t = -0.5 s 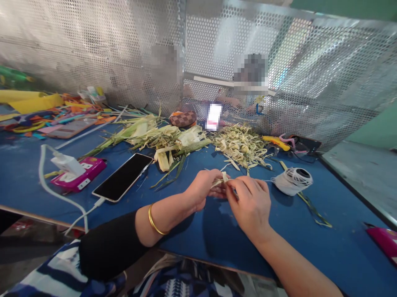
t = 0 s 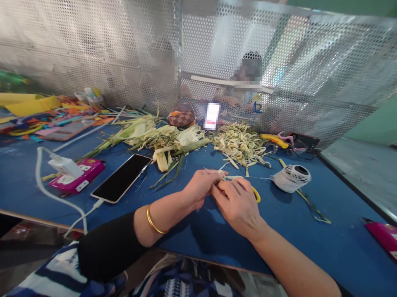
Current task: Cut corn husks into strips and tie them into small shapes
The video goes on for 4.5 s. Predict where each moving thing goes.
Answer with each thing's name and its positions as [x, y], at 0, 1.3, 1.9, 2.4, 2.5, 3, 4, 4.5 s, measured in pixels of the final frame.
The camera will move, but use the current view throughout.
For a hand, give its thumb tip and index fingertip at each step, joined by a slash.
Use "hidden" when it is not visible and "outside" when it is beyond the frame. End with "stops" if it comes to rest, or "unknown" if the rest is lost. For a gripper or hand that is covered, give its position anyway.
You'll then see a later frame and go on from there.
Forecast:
small folded pale corn husk strip: [220, 179] [221, 173] [227, 178] [226, 176] [226, 176] [226, 179] [226, 183] [227, 186]
left hand: [227, 177]/[231, 176] [227, 177]/[227, 178] [235, 183]/[234, 186] [230, 178]/[224, 174] [228, 178]/[221, 172] [228, 184]/[223, 180] [227, 187]/[223, 181] [225, 192]/[225, 182]
right hand: [217, 191]/[209, 186] [230, 181]/[225, 184] [231, 177]/[235, 185] [228, 178]/[230, 184] [230, 179]/[230, 181] [231, 175]/[229, 176] [229, 183]/[230, 189] [229, 186]/[230, 189]

